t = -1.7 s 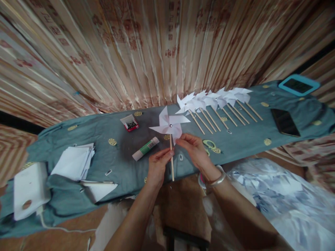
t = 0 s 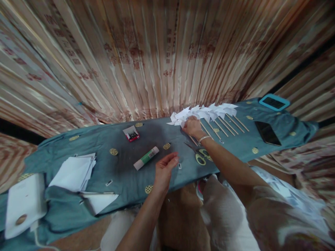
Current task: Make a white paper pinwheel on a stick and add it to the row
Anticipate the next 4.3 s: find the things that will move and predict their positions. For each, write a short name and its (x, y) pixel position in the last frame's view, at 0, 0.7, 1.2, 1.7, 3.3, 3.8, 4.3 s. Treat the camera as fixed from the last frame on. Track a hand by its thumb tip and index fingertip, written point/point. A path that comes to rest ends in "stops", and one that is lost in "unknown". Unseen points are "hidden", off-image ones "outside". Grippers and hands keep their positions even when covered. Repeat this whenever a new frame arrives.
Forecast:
black smartphone: (267, 133) (267, 133) hidden hidden (179, 159) (178, 159) (181, 160)
left hand: (181, 157)/(178, 155) (186, 162)/(184, 159) (183, 160)/(183, 158) (188, 156)/(185, 154) (164, 146)/(176, 146) (163, 147)/(173, 145) (167, 149)/(172, 149)
right hand: (184, 129)/(185, 127) (255, 138)/(278, 135) unknown

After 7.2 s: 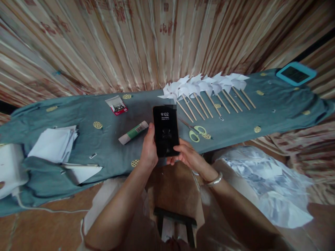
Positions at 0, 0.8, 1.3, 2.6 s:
right hand: (171, 149)/(169, 147) (167, 154)/(168, 147) (164, 153)/(166, 146) (168, 148)/(166, 145)

